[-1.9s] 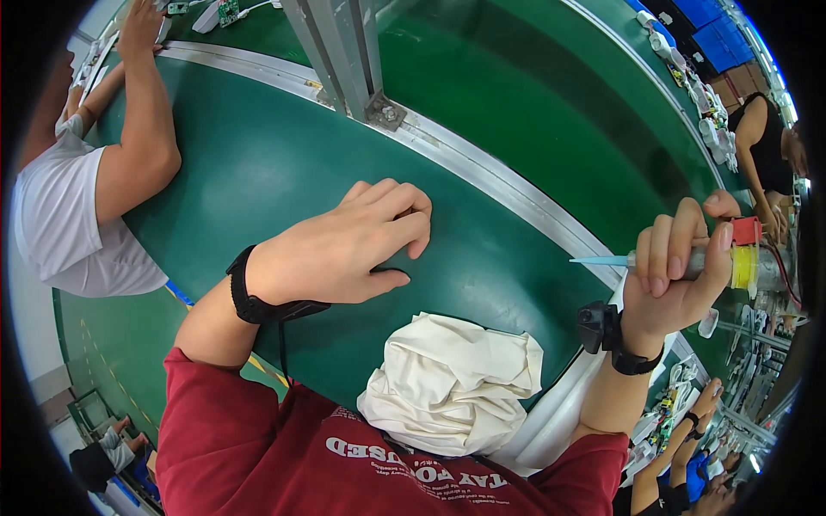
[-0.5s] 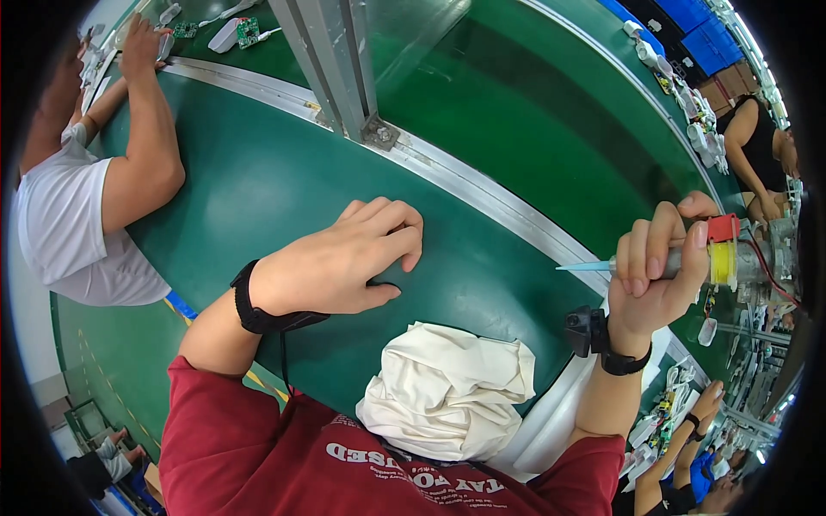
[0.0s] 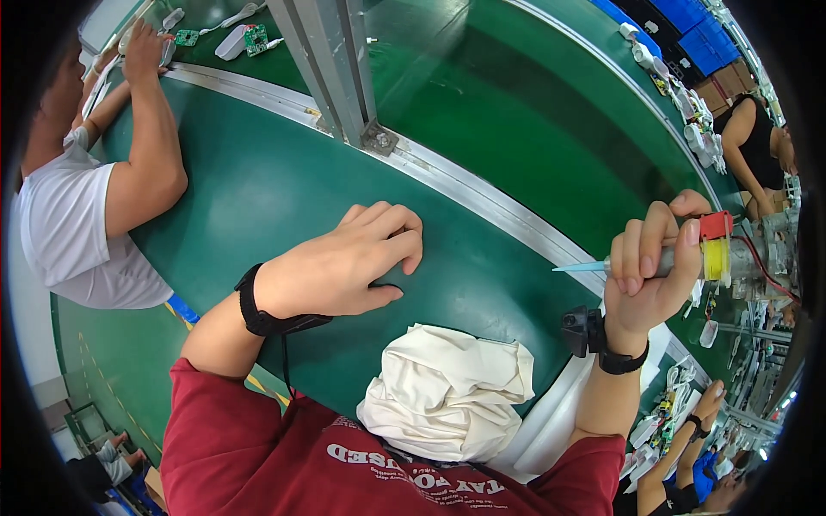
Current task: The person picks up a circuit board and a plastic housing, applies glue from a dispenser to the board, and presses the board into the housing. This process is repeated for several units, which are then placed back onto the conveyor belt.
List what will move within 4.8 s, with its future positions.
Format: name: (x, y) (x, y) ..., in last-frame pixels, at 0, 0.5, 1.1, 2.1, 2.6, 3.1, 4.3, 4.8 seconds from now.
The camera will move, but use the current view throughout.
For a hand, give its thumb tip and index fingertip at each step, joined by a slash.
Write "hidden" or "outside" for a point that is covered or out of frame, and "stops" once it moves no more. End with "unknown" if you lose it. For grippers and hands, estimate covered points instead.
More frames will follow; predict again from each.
glue dispenser with blue nozzle: (702, 259) (705, 263) (749, 263) hidden hidden hidden hidden (769, 267)
right hand: (698, 221)/(676, 198) (700, 226)/(677, 201) (736, 227)/(716, 206) unknown

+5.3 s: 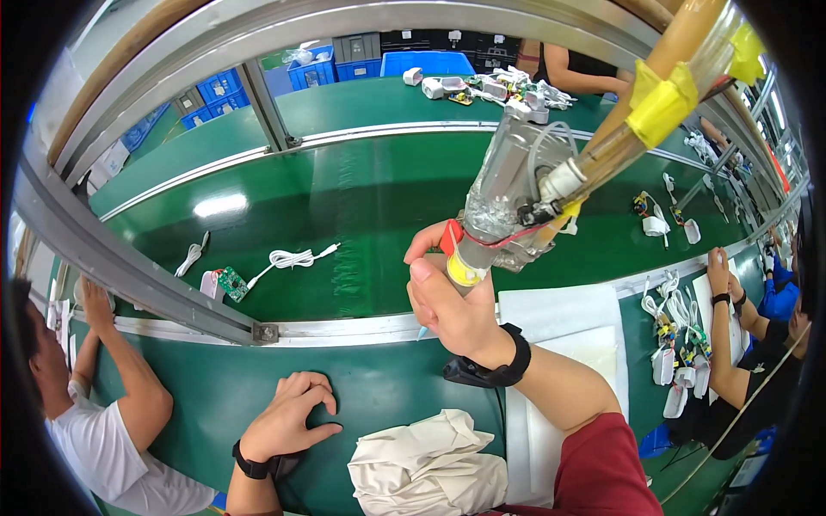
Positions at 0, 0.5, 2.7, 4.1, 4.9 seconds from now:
glue dispenser with blue nozzle: (470, 264) (463, 246) (452, 261) (462, 270) (434, 260)
circuit board with white housing and cable: (232, 284) (232, 284) (232, 284) (331, 265) (432, 354)
left hand: (336, 432)/(332, 415) (327, 418)/(325, 401) (323, 424)/(324, 407) (310, 255)/(336, 264) (408, 357)/(416, 330)
right hand: (416, 263)/(414, 257) (413, 240)/(413, 234) (404, 255)/(402, 249) (413, 267)/(407, 260) (401, 246)/(400, 245)

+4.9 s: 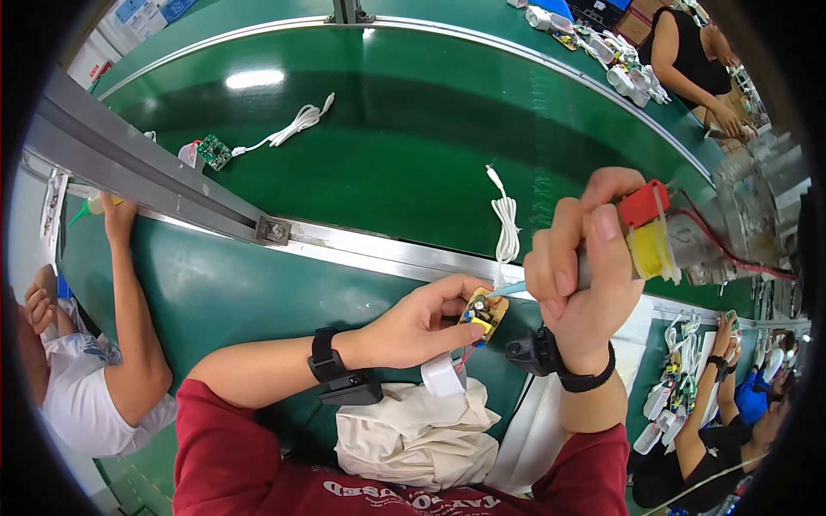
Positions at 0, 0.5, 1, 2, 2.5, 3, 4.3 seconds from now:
glue dispenser with blue nozzle: (649, 250) (622, 252) (626, 253) (637, 248) (681, 258) (681, 285) (696, 296)
circuit board with white housing and cable: (483, 316) (468, 305) (471, 306) (477, 310) (487, 320) (570, 159) (570, 159)
circuit board with white housing and cable: (214, 152) (214, 152) (214, 152) (214, 152) (214, 152) (214, 152) (386, 176)
left hand: (479, 331)/(496, 296) (472, 320)/(490, 286) (473, 325)/(491, 288) (478, 329)/(493, 291) (483, 328)/(502, 295) (520, 184)/(525, 124) (378, 175)/(381, 155)
right hand: (607, 202)/(586, 193) (575, 209)/(570, 217) (575, 210)/(574, 225) (599, 206)/(578, 210) (644, 213)/(606, 178) (643, 241)/(608, 209) (659, 254)/(624, 234)

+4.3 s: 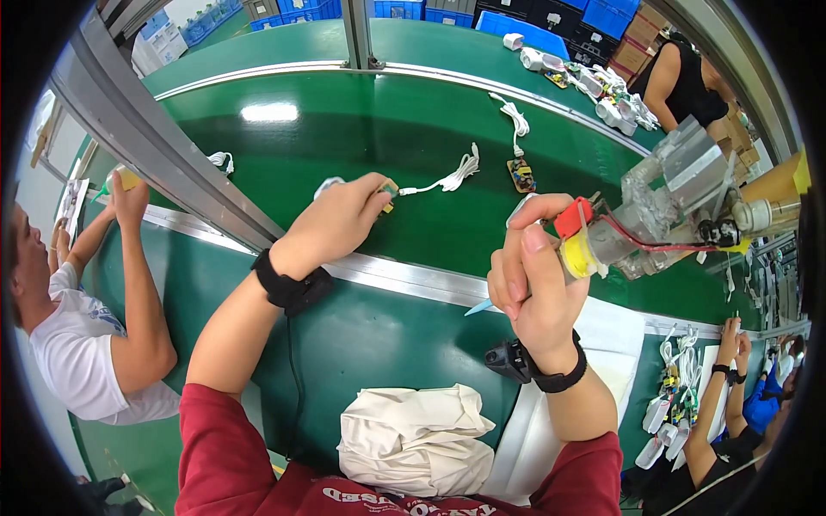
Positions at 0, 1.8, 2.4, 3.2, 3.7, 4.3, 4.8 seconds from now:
glue dispenser with blue nozzle: (582, 254) hidden (537, 250) (603, 256) (606, 292) (587, 338) (530, 439)
crumpled white cloth: (416, 441) (416, 441) (416, 441) (416, 441) (416, 441) (416, 441) (441, 436)
circuit board with white housing and cable: (385, 196) (433, 309) (440, 314) (465, 323) (501, 221) (453, 227) (453, 227)
left hand: (384, 202)/(387, 189) (437, 313)/(464, 304) (439, 316)/(466, 307) (457, 334)/(478, 313) (497, 220)/(509, 189) (411, 289)/(412, 264) (397, 420)/(397, 419)

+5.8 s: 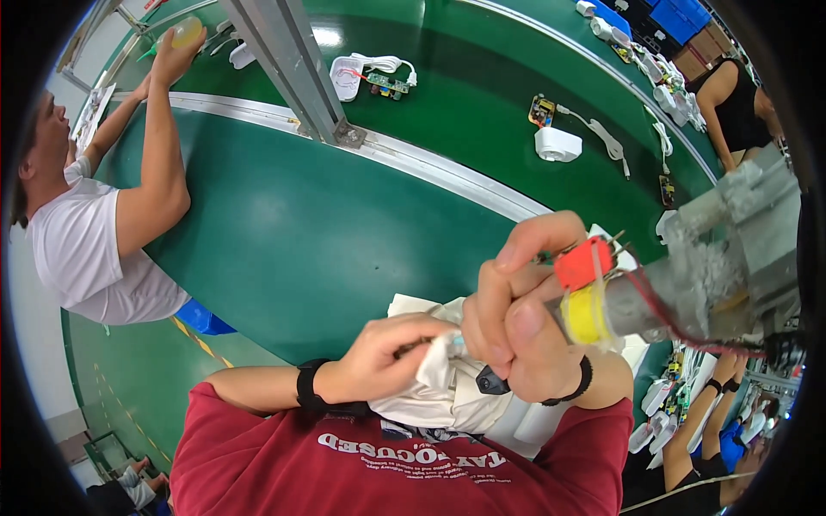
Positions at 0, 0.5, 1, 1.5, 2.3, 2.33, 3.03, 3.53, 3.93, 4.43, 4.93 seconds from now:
glue dispenser with blue nozzle: (590, 313) (636, 235) (646, 221) (647, 210) (662, 194) (662, 189) (638, 153) (627, 150) (630, 152) (638, 153) (660, 158)
crumpled white cloth: (441, 368) (439, 362) (423, 364) stops
circuit board with white housing and cable: (386, 85) (386, 85) (386, 85) (459, 85) (516, 182) (518, 186) (516, 204) (514, 205) (515, 208) (518, 211) (526, 210)
left hand: (430, 336)/(444, 325) (411, 355)/(425, 345) (403, 196)/(417, 187) (447, 93)/(456, 86) (512, 169)/(516, 175) (514, 177)/(517, 180) (506, 222)/(526, 197) (504, 223)/(526, 196) (505, 224)/(528, 197) (511, 224)/(531, 199) (518, 223)/(539, 197)
right hand: (530, 310)/(514, 251) (597, 201)/(568, 175) (605, 182)/(587, 155) (608, 171)/(591, 148) (626, 156)/(608, 141) (630, 152)/(611, 139) (608, 120)/(602, 127) (600, 120)/(595, 134) (595, 122)/(596, 131) (602, 122)/(606, 133) (631, 122)/(622, 106)

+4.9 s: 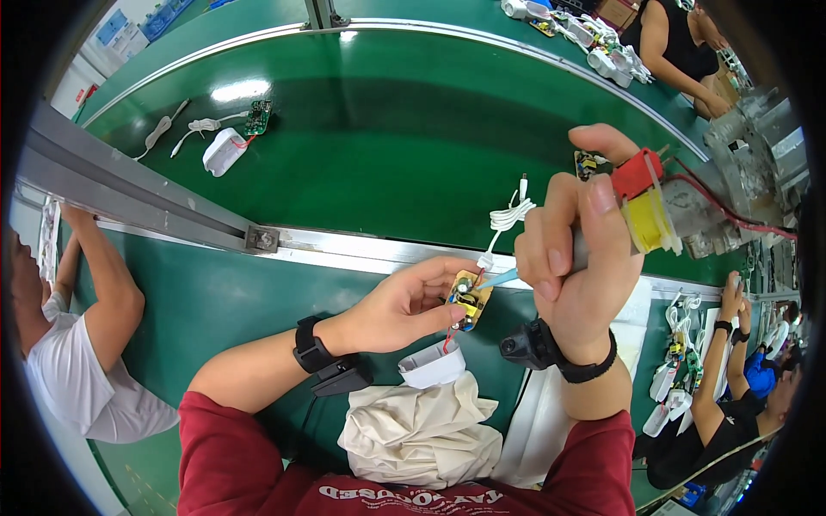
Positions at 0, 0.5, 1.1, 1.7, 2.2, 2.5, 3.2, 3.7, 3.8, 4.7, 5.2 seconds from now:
glue dispenser with blue nozzle: (648, 221) (653, 246) (662, 265) (674, 268) (669, 266) (665, 257) (642, 227) (605, 234) (604, 233) (615, 226) (626, 222)
circuit board with white housing and cable: (467, 299) (474, 159) (514, 164) stops
circuit board with white housing and cable: (258, 117) (258, 117) (231, 126) (270, 88) (274, 29) (372, 268) (455, 310) (445, 301) (445, 301) (451, 303) (457, 304)
left hand: (463, 314)/(483, 270) (468, 163)/(469, 125) (299, 120)/(273, 89) (272, 81)/(301, 77) (297, 21)/(320, 28) (371, 195)/(394, 208) (460, 320)/(475, 283) (453, 324)/(474, 281) (454, 323)/(474, 280) (457, 325)/(477, 280) (460, 325)/(481, 283)
right hand: (591, 173)/(570, 134) (606, 199)/(572, 150) (611, 225)/(577, 173) (618, 230)/(593, 182) (621, 224)/(585, 193) (610, 220)/(587, 187) (590, 184)/(559, 166) (545, 190)/(542, 199) (546, 188)/(541, 202) (563, 183)/(552, 198) (573, 178)/(545, 149)

